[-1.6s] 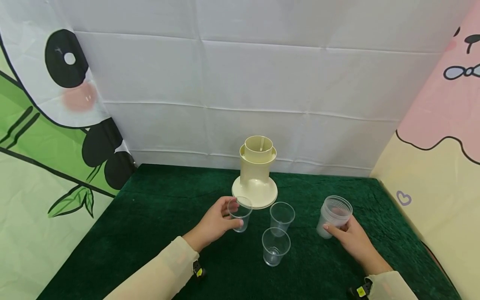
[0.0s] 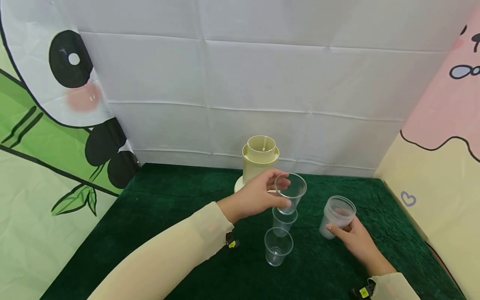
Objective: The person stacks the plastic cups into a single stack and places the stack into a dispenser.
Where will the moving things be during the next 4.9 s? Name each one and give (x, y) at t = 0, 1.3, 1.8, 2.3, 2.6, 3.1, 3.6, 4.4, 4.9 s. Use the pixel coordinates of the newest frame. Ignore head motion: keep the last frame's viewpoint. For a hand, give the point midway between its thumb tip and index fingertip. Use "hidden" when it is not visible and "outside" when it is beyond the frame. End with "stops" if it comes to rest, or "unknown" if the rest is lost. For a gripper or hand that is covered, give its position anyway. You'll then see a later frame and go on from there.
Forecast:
clear plastic cup: (289, 193) (342, 193) (347, 191) (347, 195) (347, 197) (347, 198) (342, 204) (339, 213) (339, 213)
left hand: (282, 189) (336, 187) (341, 185) (342, 189) (342, 191) (341, 193) (336, 198) stops

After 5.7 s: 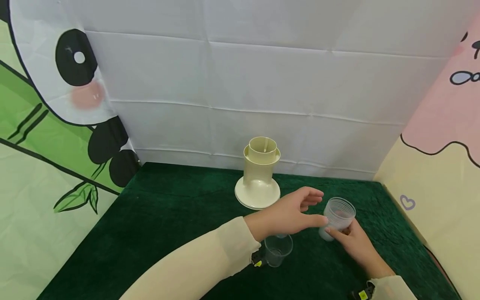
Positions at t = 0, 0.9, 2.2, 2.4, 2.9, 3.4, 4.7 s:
clear plastic cup: (277, 250) (277, 250) (277, 250) (277, 250) (281, 248) (282, 247) (294, 247)
left hand: (318, 204) (278, 217) (269, 234) (270, 237) (273, 238) (274, 240) (283, 239)

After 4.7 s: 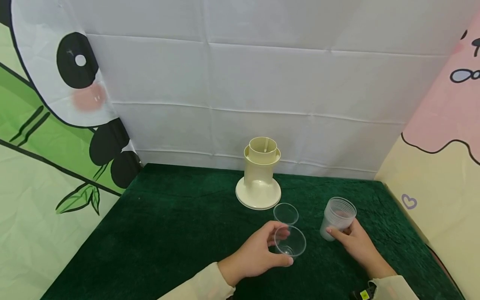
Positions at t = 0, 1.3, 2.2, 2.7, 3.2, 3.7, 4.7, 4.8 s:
clear plastic cup: (289, 245) (309, 230) (328, 209) (334, 199) (337, 193) (339, 188) (348, 196) (347, 196)
left hand: (283, 239) (303, 225) (322, 200) (329, 192) (333, 186) (334, 182) (344, 190) (344, 191)

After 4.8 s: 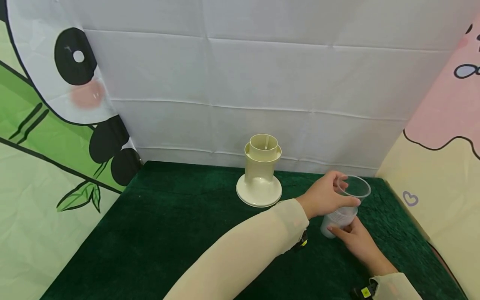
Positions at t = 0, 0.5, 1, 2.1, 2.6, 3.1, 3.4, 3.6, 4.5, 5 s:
clear plastic cup: (349, 194) (348, 197) (348, 199) (342, 210) (341, 211) (342, 212) (342, 212) (342, 212) hidden hidden
left hand: (346, 189) (344, 192) (343, 193) (337, 201) (334, 200) (339, 199) (335, 198) (332, 197) (291, 195) (275, 197)

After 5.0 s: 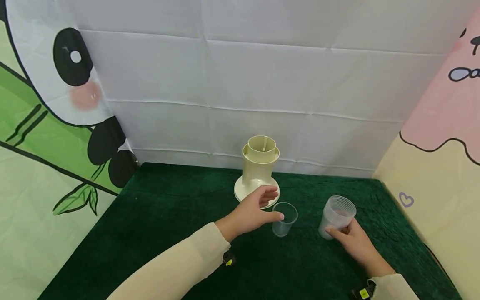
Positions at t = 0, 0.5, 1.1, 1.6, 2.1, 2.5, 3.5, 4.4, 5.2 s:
clear plastic cup: (283, 219) (283, 219) (283, 219) (286, 221) (286, 221) (286, 219) (293, 215) (300, 214) (314, 206)
left hand: (273, 199) (267, 203) (270, 210) (275, 213) (278, 214) (280, 213) (284, 209) (293, 207) (306, 198)

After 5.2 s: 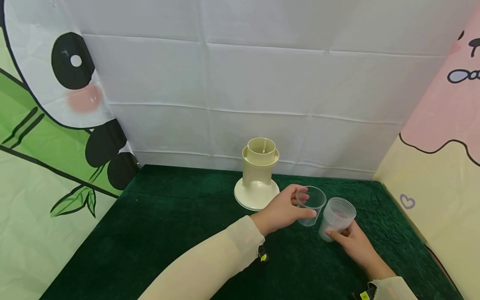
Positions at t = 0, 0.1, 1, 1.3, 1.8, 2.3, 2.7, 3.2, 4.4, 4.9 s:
clear plastic cup: (310, 205) (312, 204) (330, 197) (331, 196) (340, 194) (350, 191) (346, 193) (345, 195) (341, 206) (338, 213)
left hand: (305, 199) (307, 199) (325, 192) (326, 191) (335, 190) (347, 187) (342, 189) (340, 189) (338, 201) (332, 205)

